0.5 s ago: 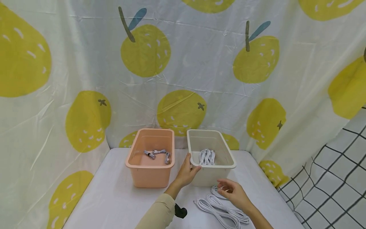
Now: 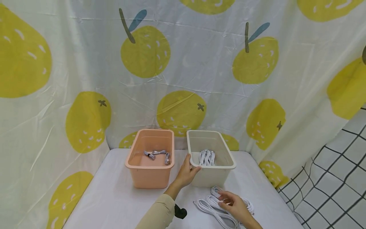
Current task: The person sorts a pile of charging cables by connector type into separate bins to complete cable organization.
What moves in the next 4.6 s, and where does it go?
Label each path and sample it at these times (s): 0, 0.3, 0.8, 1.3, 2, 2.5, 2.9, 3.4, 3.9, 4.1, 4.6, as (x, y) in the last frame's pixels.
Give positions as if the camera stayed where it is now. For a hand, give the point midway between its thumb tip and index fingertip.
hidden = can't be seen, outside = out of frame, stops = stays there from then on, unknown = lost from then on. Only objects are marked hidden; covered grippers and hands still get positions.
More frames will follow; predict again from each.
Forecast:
coiled white charging cable: (218, 214) (218, 214) (220, 215) (221, 216) (222, 209) (225, 203) (227, 199) (231, 185) (231, 173) (231, 168) (227, 157)
right hand: (222, 199) (223, 205) (219, 215) (220, 217) (220, 210) (224, 204) (226, 200) (230, 186) (233, 174) (232, 169) (227, 158)

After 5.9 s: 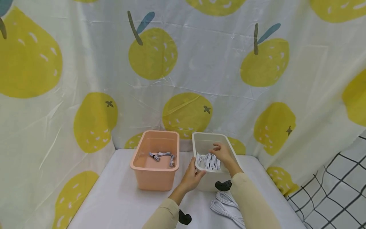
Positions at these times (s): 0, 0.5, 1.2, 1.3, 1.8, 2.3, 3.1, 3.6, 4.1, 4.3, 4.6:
right hand: (216, 148) (216, 150) (221, 155) (222, 155) (227, 162) (230, 173) (229, 195) (232, 209) (232, 216) stops

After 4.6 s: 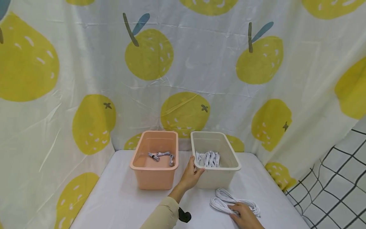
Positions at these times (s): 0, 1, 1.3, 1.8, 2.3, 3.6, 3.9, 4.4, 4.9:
coiled white charging cable: (234, 212) (237, 203) (240, 200) (241, 189) (240, 167) (218, 145) (213, 145) (204, 159) (204, 159)
right hand: (233, 212) (236, 204) (238, 200) (239, 190) (240, 168) (220, 146) (218, 141) (216, 147) (216, 146)

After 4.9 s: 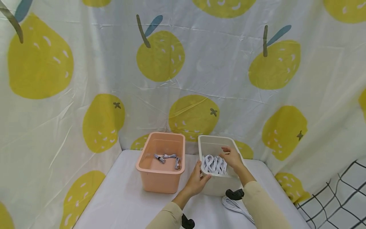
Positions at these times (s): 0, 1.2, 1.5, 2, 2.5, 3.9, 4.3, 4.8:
coiled white charging cable: (242, 211) (242, 211) (242, 211) (242, 211) (242, 211) (248, 214) (248, 214) (250, 210)
right hand: (225, 152) (236, 156) (240, 160) (245, 172) (249, 192) (249, 216) (249, 216) (251, 212)

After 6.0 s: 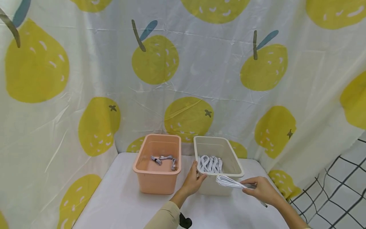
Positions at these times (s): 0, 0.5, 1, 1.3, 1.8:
coiled white charging cable: (245, 186) (244, 172) (238, 160) (236, 156) hidden
right hand: (245, 189) (245, 174) (239, 162) (237, 157) unknown

